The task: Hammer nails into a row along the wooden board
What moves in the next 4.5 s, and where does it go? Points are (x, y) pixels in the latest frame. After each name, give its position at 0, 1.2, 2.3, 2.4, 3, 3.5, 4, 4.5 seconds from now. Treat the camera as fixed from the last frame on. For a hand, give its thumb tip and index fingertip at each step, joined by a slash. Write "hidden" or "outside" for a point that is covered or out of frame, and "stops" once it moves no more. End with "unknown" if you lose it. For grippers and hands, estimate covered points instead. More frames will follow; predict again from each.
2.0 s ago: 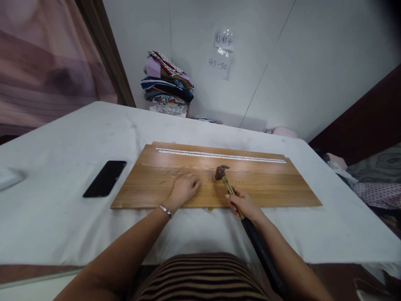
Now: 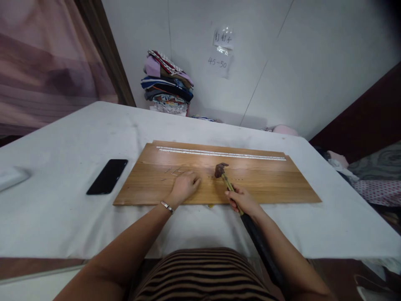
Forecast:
left hand: (198, 179)/(196, 185) (198, 179)/(196, 184) (199, 180)/(197, 185) (199, 181)/(197, 186) (178, 173)/(182, 174) (176, 170)/(176, 173) (191, 180)/(190, 185) (194, 183)/(194, 186)

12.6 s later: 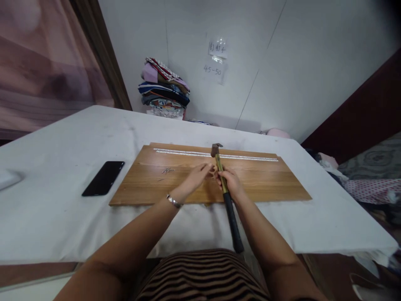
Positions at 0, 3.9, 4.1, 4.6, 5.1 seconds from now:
claw hammer with black grip: (226, 192) (184, 204) stops
left hand: (214, 162)/(214, 170) (212, 174)/(210, 181) stops
right hand: (215, 171)/(213, 167) (254, 172)/(254, 171) stops

